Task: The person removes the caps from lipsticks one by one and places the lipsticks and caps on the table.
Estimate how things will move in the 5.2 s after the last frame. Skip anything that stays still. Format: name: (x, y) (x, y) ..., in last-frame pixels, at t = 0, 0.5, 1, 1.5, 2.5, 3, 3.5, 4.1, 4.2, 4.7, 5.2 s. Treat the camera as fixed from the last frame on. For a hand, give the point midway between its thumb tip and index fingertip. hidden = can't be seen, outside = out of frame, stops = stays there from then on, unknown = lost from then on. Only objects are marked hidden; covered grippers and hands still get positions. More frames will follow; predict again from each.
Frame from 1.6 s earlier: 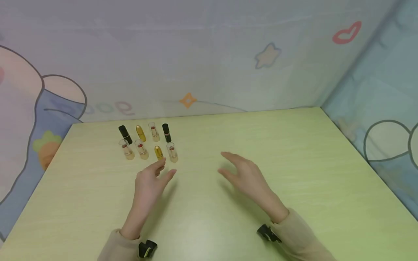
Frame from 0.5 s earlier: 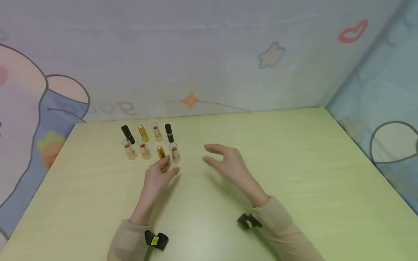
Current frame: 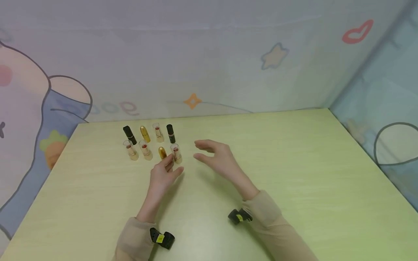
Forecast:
red lipstick with pale gold base: (178, 156) (178, 156) (178, 156) (178, 156) (180, 154) (182, 153) (186, 149) (197, 143) (197, 143) (207, 139) (218, 136)
clear lipstick cap: (175, 149) (175, 149) (175, 149) (176, 148) (180, 146) (181, 144) (187, 140) (198, 132) (200, 132) (211, 129) (221, 126)
left hand: (186, 158) (187, 154) (186, 152) (187, 153) (189, 152) (189, 152) (194, 149) (204, 144) (205, 143) (214, 140) (224, 137)
right hand: (202, 147) (193, 145) (185, 144) (183, 147) (185, 146) (186, 142) (192, 137) (203, 130) (204, 130) (215, 126) (225, 123)

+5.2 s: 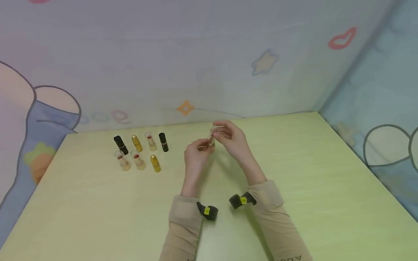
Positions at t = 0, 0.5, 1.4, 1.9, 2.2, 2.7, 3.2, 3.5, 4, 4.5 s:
red lipstick with pale gold base: (212, 142) (224, 140) (237, 143) (234, 144) (233, 144) stops
clear lipstick cap: (215, 132) (228, 131) (243, 132) (246, 133) (245, 138) (242, 143) (241, 145) stops
left hand: (218, 143) (230, 141) (239, 146) (238, 146) stops
right hand: (219, 129) (231, 129) (245, 130) (249, 132) (247, 137) (243, 142) stops

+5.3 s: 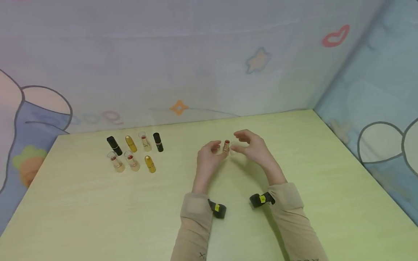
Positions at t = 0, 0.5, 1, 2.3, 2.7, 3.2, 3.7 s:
left hand: (228, 145) (223, 146) (222, 148) (202, 156) (200, 158) (190, 162) (178, 166)
right hand: (237, 139) (234, 137) (229, 136) (204, 144) (199, 146) (192, 148) (180, 150)

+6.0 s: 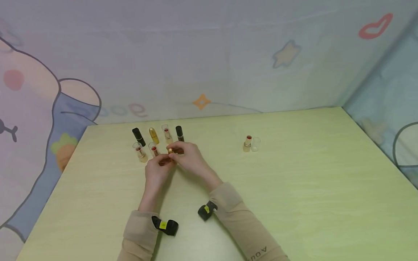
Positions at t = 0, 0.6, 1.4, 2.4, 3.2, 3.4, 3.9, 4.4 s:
gold lipstick base: (172, 159) (172, 159) (174, 157) (178, 155) (183, 155) (184, 154) (188, 155) (197, 154)
gold bullet-shaped lipstick cap: (170, 152) (171, 151) (172, 149) (176, 145) (187, 143) (190, 141) (197, 141) (210, 144)
left hand: (182, 157) (184, 157) (184, 156) (187, 156) (193, 156) (194, 156) (197, 156) (206, 156)
right hand: (178, 150) (178, 149) (179, 145) (182, 142) (193, 138) (196, 137) (202, 137) (216, 139)

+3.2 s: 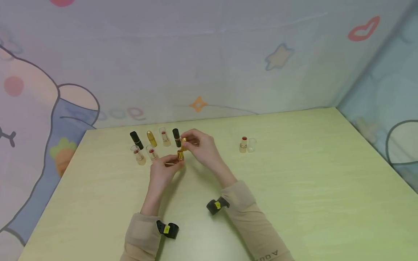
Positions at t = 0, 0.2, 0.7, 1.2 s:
gold lipstick base: (180, 157) (182, 156) (185, 156) (194, 156)
gold bullet-shaped lipstick cap: (184, 144) (187, 143) (193, 143) (207, 145)
left hand: (190, 157) (191, 158) (194, 157) (203, 157)
right hand: (189, 140) (192, 139) (198, 138) (212, 140)

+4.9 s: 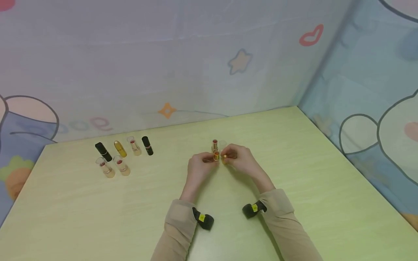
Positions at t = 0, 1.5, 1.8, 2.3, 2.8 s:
left hand: (222, 157) (219, 156) (216, 155) (211, 155) (199, 157)
right hand: (227, 155) (226, 144) (222, 142) (213, 142) (203, 145)

